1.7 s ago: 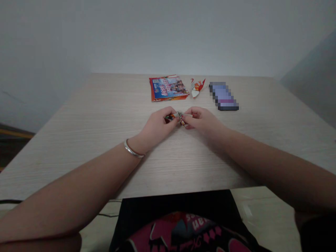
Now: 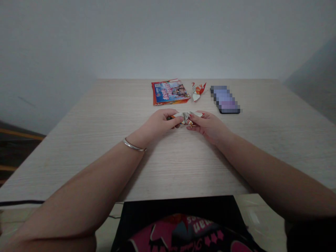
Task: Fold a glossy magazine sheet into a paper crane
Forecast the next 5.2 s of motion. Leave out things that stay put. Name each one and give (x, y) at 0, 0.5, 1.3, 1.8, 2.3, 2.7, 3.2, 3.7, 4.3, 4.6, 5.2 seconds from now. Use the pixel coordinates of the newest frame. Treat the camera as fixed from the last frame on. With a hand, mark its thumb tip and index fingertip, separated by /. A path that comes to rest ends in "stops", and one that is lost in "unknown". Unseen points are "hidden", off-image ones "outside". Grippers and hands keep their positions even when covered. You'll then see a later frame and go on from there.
white and red paper crane: (187, 118) (185, 115) (185, 115) (184, 114) (183, 114) (182, 113) (182, 110) (184, 106) (183, 103) (181, 104) (184, 115)
left hand: (184, 119)/(177, 126) (184, 115)/(177, 119) (183, 114)/(177, 118) (182, 113)/(176, 118) (181, 113)/(178, 116) (180, 113)/(179, 114) (178, 109)/(179, 110) (173, 107)/(172, 108) (170, 110)/(173, 104) (173, 107)/(170, 101) (177, 112)/(179, 111)

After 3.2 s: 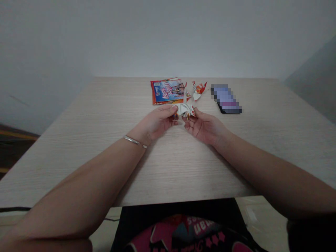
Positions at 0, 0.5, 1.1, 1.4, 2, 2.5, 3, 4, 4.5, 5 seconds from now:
white and red paper crane: (185, 109) (187, 105) (186, 102) (184, 102) (187, 115) (203, 105) (205, 99) stops
left hand: (182, 108)/(181, 109) (175, 106)/(174, 106) (172, 109)/(175, 102) (175, 106)/(171, 100) (179, 111)/(181, 110) (169, 110)/(174, 107) (169, 110)/(174, 107) (166, 99)/(166, 92) (167, 97)/(166, 98) (162, 100)/(163, 103)
right hand: (189, 107)/(189, 108) (195, 105)/(193, 107) (196, 107)/(191, 104) (191, 108)/(185, 107) (190, 112)/(197, 117) (209, 105)/(209, 101) (207, 106)/(213, 93) (198, 114)/(194, 112) stops

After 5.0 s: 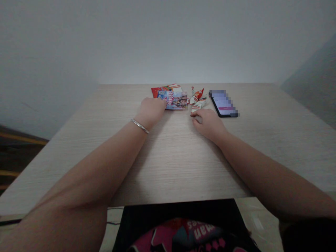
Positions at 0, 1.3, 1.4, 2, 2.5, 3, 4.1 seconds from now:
glossy magazine sheet with blue side: (172, 100) (171, 115) (170, 119) (166, 126) (165, 129) (169, 128) (174, 127)
left hand: (161, 107)/(162, 110) (154, 120)/(157, 119) (155, 125)/(160, 124) (148, 126)/(152, 124) (156, 124)/(158, 116) (160, 127)/(164, 124) (171, 127)/(170, 123)
right hand: (193, 120)/(190, 117) (189, 123)/(185, 119) (188, 123)/(184, 122) (184, 135)/(184, 137) (182, 137)/(179, 140) (180, 134)/(182, 137) (180, 125)/(184, 123)

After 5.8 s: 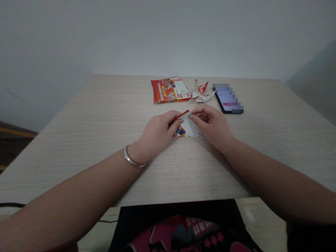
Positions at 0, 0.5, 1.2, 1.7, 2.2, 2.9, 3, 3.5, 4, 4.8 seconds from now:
glossy magazine sheet with blue side: (186, 126) (187, 126) (187, 127) (187, 127) (195, 122) (195, 122) (193, 125) (184, 140) (182, 137) (189, 127)
left hand: (180, 120)/(183, 121) (181, 120)/(185, 120) (181, 121)/(185, 121) (182, 121)/(187, 120) (180, 120)/(180, 115) (180, 120)/(180, 117) (180, 122)/(179, 122) (183, 126)/(180, 129) (181, 124)/(179, 127) (189, 142)/(191, 132)
right hand: (187, 117)/(190, 117) (188, 116)/(190, 116) (187, 116)/(189, 116) (186, 117)/(189, 117) (197, 109)/(201, 111) (199, 109)/(202, 112) (197, 112)/(200, 115) (183, 125)/(187, 127) (187, 124)/(188, 127) (192, 117)/(192, 120)

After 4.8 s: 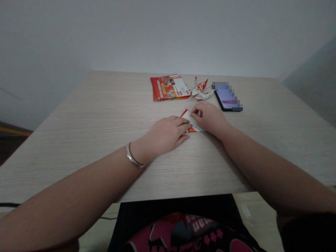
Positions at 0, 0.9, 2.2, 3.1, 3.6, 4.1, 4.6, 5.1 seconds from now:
glossy magazine sheet with blue side: (189, 123) (191, 121) (194, 122) (193, 120) (193, 121) (191, 121) (188, 119) (188, 116)
left hand: (189, 137)/(192, 128) (190, 146)/(193, 128) (190, 146)/(195, 130) (194, 141)/(198, 126) (176, 135)/(180, 129) (166, 127)/(159, 134) (181, 128)/(183, 122) (177, 125)/(176, 123)
right hand: (192, 114)/(193, 117) (194, 112)/(193, 113) (215, 129)/(227, 132) (200, 125)/(200, 124) (200, 125)/(201, 125) (201, 126)/(201, 125) (196, 128)/(192, 127) (194, 123)/(193, 122)

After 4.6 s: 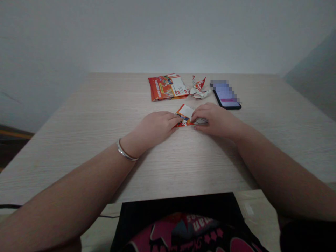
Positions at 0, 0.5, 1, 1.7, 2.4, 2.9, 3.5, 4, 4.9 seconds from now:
glossy magazine sheet with blue side: (186, 117) (186, 114) (183, 115) (183, 114) (185, 110) (185, 110) (183, 118) (184, 114) (189, 111)
left hand: (179, 127)/(181, 121) (175, 124)/(174, 122) (182, 118)/(177, 120) (177, 117)/(170, 123) (167, 112)/(162, 116) (167, 113)/(166, 115) (180, 121)/(179, 123) (172, 117)/(172, 120) (151, 112)/(153, 112)
right hand: (194, 127)/(190, 125) (192, 121)/(191, 121) (186, 119)/(185, 119) (193, 117)/(191, 117) (204, 112)/(201, 110) (199, 110)/(195, 109) (185, 122)/(183, 123) (196, 119)/(192, 119) (210, 113)/(209, 113)

